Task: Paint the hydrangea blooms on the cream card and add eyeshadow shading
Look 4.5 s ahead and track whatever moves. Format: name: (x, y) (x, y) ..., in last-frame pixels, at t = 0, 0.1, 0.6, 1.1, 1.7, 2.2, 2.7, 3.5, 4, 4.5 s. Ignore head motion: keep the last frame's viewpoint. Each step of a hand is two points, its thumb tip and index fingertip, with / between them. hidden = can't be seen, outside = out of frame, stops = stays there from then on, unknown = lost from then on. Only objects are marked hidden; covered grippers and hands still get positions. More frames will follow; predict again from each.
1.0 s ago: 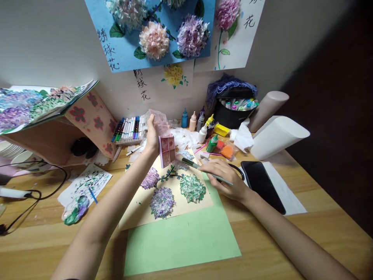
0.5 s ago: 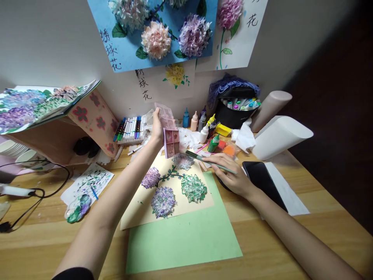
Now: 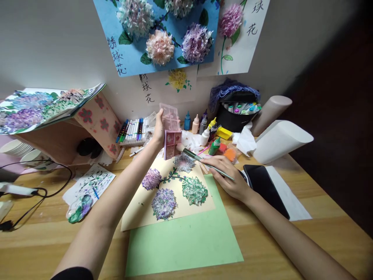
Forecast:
pink eyeshadow palette: (171, 136) (171, 136) (170, 137) (172, 136) (172, 135) (172, 135) (171, 133) (152, 139) (175, 170) (181, 187)
green-handled makeup brush: (206, 164) (209, 164) (206, 168) (205, 169) (209, 166) (211, 166) (205, 168) (223, 161) (233, 203) (244, 211)
left hand: (162, 108)/(174, 112) (159, 109)/(173, 113) (156, 110)/(173, 115) (161, 108)/(176, 113) (160, 108)/(175, 110) (157, 109)/(176, 112) (156, 110)/(173, 110) (128, 116)/(151, 114) (153, 144)/(174, 139) (168, 155)/(183, 152)
right hand: (212, 170)/(203, 162) (213, 169)/(204, 162) (213, 174)/(203, 168) (212, 176)/(201, 170) (214, 171)/(204, 165) (216, 171)/(206, 166) (211, 173)/(200, 167) (229, 164)/(218, 160) (241, 211)/(226, 202) (249, 215)/(234, 209)

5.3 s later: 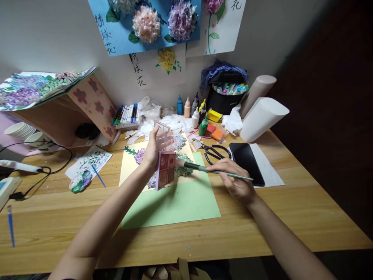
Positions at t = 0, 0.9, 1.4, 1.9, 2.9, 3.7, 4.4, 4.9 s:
pink eyeshadow palette: (166, 158) (167, 155) (168, 151) (170, 152) (170, 154) (141, 143) (158, 144) (165, 143)
green-handled makeup brush: (214, 171) (212, 174) (212, 176) (216, 172) (217, 169) (218, 163) (205, 164) (212, 163)
left hand: (158, 126)/(170, 132) (154, 122)/(168, 126) (159, 120)/(170, 123) (162, 118)/(173, 121) (159, 118)/(172, 125) (117, 113)/(136, 113) (136, 122)/(156, 119) (143, 122)/(162, 118)
right hand: (219, 173)/(208, 171) (220, 178)/(208, 175) (220, 180)/(207, 176) (222, 178)/(210, 173) (224, 172)/(213, 169) (226, 159)/(215, 159) (214, 165)/(204, 165) (220, 164)/(210, 163)

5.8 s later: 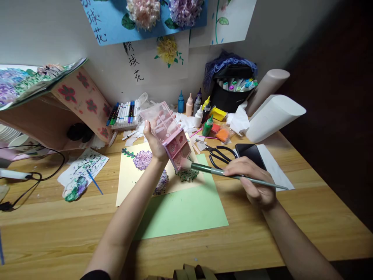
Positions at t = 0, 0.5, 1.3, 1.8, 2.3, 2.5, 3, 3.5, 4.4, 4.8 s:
pink eyeshadow palette: (173, 140) (174, 136) (98, 173) (119, 164) (124, 161) (125, 160) (120, 163) (122, 181) (127, 181) (130, 182)
green-handled makeup brush: (232, 175) (231, 173) (209, 172) (177, 194) (181, 187) (184, 189) (181, 194) (177, 190) (172, 202) (180, 195)
left hand: (145, 121)/(163, 109) (147, 114)/(166, 105) (54, 164)/(73, 146) (79, 157)/(104, 136) (84, 152)/(107, 130) (85, 152)/(108, 131) (81, 156)/(103, 134) (91, 153)/(120, 145) (113, 144)/(134, 147) (115, 142)/(135, 145)
right hand: (235, 178)/(222, 176) (235, 176)/(223, 174) (220, 176)/(205, 172) (188, 200)/(171, 198) (192, 194)/(177, 192) (192, 195)/(177, 192) (191, 199)/(175, 197) (185, 198)/(170, 197) (186, 205)/(170, 206) (188, 202)/(172, 201)

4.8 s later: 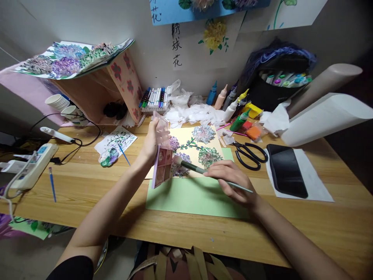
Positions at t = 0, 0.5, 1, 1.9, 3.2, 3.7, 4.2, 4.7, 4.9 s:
pink eyeshadow palette: (163, 156) (163, 156) (165, 156) (164, 154) (54, 176) (75, 172) (75, 172) (70, 179) (71, 170)
green-handled makeup brush: (212, 175) (216, 176) (220, 175) (219, 175) hidden (96, 164) (94, 160) (86, 180) (84, 183)
left hand: (157, 116)/(169, 124) (158, 116)/(171, 123) (158, 116)/(172, 123) (157, 112)/(170, 119) outside/(10, 165) (41, 164)/(59, 156) (33, 168)/(45, 159) (68, 193)/(56, 177) (71, 188)/(59, 174)
right hand: (219, 182)/(205, 178) (224, 183)/(210, 180) stops

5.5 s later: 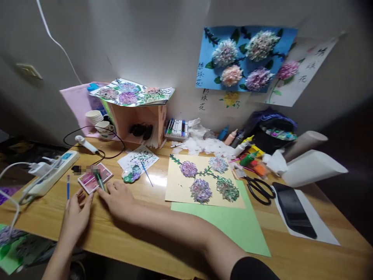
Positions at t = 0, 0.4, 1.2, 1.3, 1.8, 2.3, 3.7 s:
cream card with hydrangea blooms: (204, 180) (204, 180) (203, 180) (204, 179) (158, 207) hidden hidden
right hand: (103, 198)/(97, 190) (220, 187)/(210, 187) (243, 185)/(237, 185) (241, 184)/(236, 185) (207, 193)/(206, 191) outside outside

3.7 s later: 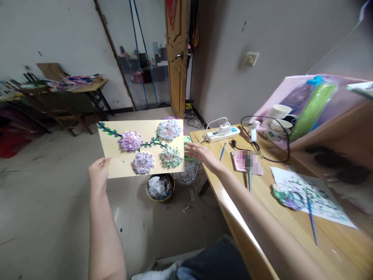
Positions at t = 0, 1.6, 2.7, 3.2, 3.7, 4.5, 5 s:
cream card with hydrangea blooms: (144, 147) outside hidden outside outside outside outside

